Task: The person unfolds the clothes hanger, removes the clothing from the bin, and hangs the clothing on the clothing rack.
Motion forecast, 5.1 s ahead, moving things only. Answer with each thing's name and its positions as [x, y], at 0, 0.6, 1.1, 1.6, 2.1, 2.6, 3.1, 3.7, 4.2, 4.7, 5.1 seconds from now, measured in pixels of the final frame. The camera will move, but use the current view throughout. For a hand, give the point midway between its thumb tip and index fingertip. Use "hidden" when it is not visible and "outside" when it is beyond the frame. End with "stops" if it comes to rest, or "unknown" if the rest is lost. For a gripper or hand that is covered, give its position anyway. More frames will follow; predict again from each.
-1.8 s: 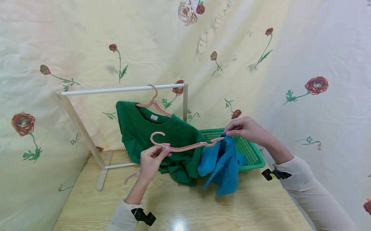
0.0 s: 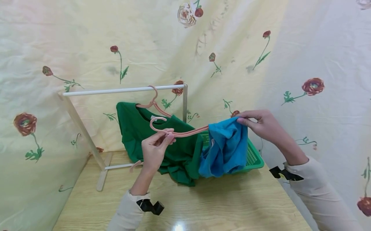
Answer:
pink plastic folding hanger: [170, 133] [192, 140] [186, 137] [191, 136] [189, 133] [192, 126] [195, 117] [209, 110] [221, 105] [223, 106] [220, 114]
blue T-shirt with star print: [225, 148] [218, 160] [219, 155] [221, 159] [219, 159] [219, 155] [219, 151] [218, 151] [210, 150] [206, 151] [207, 153]
left hand: [179, 133] [203, 142] [196, 138] [201, 136] [197, 135] [188, 148] [204, 168] [185, 152] [170, 134] [169, 127] [171, 127]
right hand: [242, 119] [213, 141] [223, 138] [212, 141] [211, 139] [213, 132] [213, 124] [224, 118] [232, 115] [230, 122] [228, 127]

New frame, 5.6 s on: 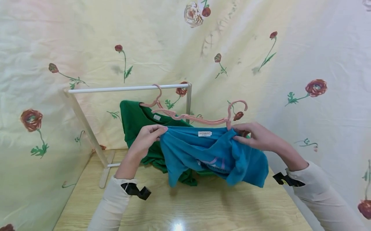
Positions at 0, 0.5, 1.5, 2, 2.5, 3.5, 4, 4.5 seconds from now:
pink plastic folding hanger: [228, 121] [225, 125] [220, 127] [217, 126] [220, 124] [230, 118] stops
blue T-shirt with star print: [213, 156] [211, 155] [212, 158] [211, 157] [210, 155] [209, 154] [209, 150] [210, 149]
right hand: [237, 136] [236, 136] [234, 143] [227, 139] [225, 130] [233, 121] [238, 123] [240, 120]

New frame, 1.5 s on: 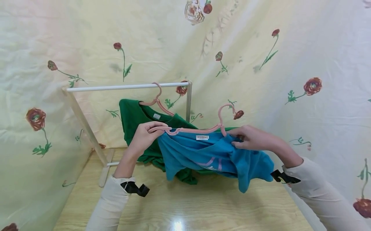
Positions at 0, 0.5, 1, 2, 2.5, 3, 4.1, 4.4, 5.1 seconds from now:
pink plastic folding hanger: [221, 127] [218, 126] [221, 124] [232, 118] [235, 119] [234, 118] [231, 108] [228, 105] [236, 118]
blue T-shirt with star print: [213, 158] [212, 157] [211, 155] [210, 154] [210, 150] [211, 149] [209, 151] [211, 153] [214, 154]
left hand: [172, 127] [172, 130] [172, 129] [174, 128] [170, 126] [168, 124] [180, 118] [181, 119] [175, 122]
right hand: [236, 143] [228, 139] [226, 130] [235, 121] [240, 123] [241, 120] [236, 109] [231, 108] [241, 122]

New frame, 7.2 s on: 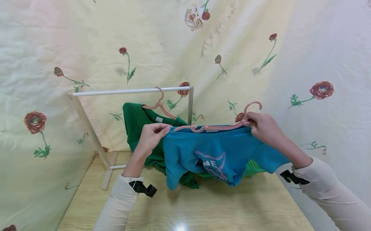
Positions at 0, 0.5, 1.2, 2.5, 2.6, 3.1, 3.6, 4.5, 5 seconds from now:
pink plastic folding hanger: [245, 121] [239, 121] [221, 122] [215, 121] [213, 120] [208, 116] [207, 100] [199, 96] [190, 101]
blue T-shirt with star print: [216, 156] [215, 156] [215, 154] [211, 155] [210, 154] [211, 153] [213, 139] [208, 138] [205, 143]
left hand: [176, 127] [177, 127] [190, 124] [191, 131] [190, 131] [184, 128] [181, 116] [172, 114] [166, 119]
right hand: [251, 123] [246, 123] [227, 124] [223, 125] [226, 127] [244, 128] [261, 108] [266, 102] [267, 110]

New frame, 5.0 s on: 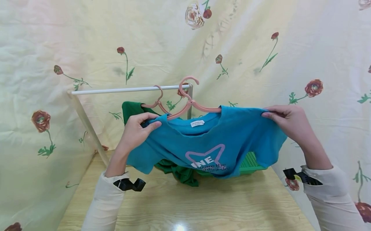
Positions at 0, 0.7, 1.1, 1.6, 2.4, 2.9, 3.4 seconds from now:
pink plastic folding hanger: [191, 102] [183, 102] [178, 96] [162, 99] [141, 123] [143, 134] [144, 141]
blue T-shirt with star print: [206, 145] [202, 143] [200, 137] [190, 142] [171, 158] [168, 166] [167, 170]
left hand: [166, 120] [160, 122] [153, 119] [137, 124] [125, 149] [125, 156] [127, 161]
right hand: [270, 111] [264, 112] [267, 113] [259, 115] [217, 120] [208, 91] [197, 86]

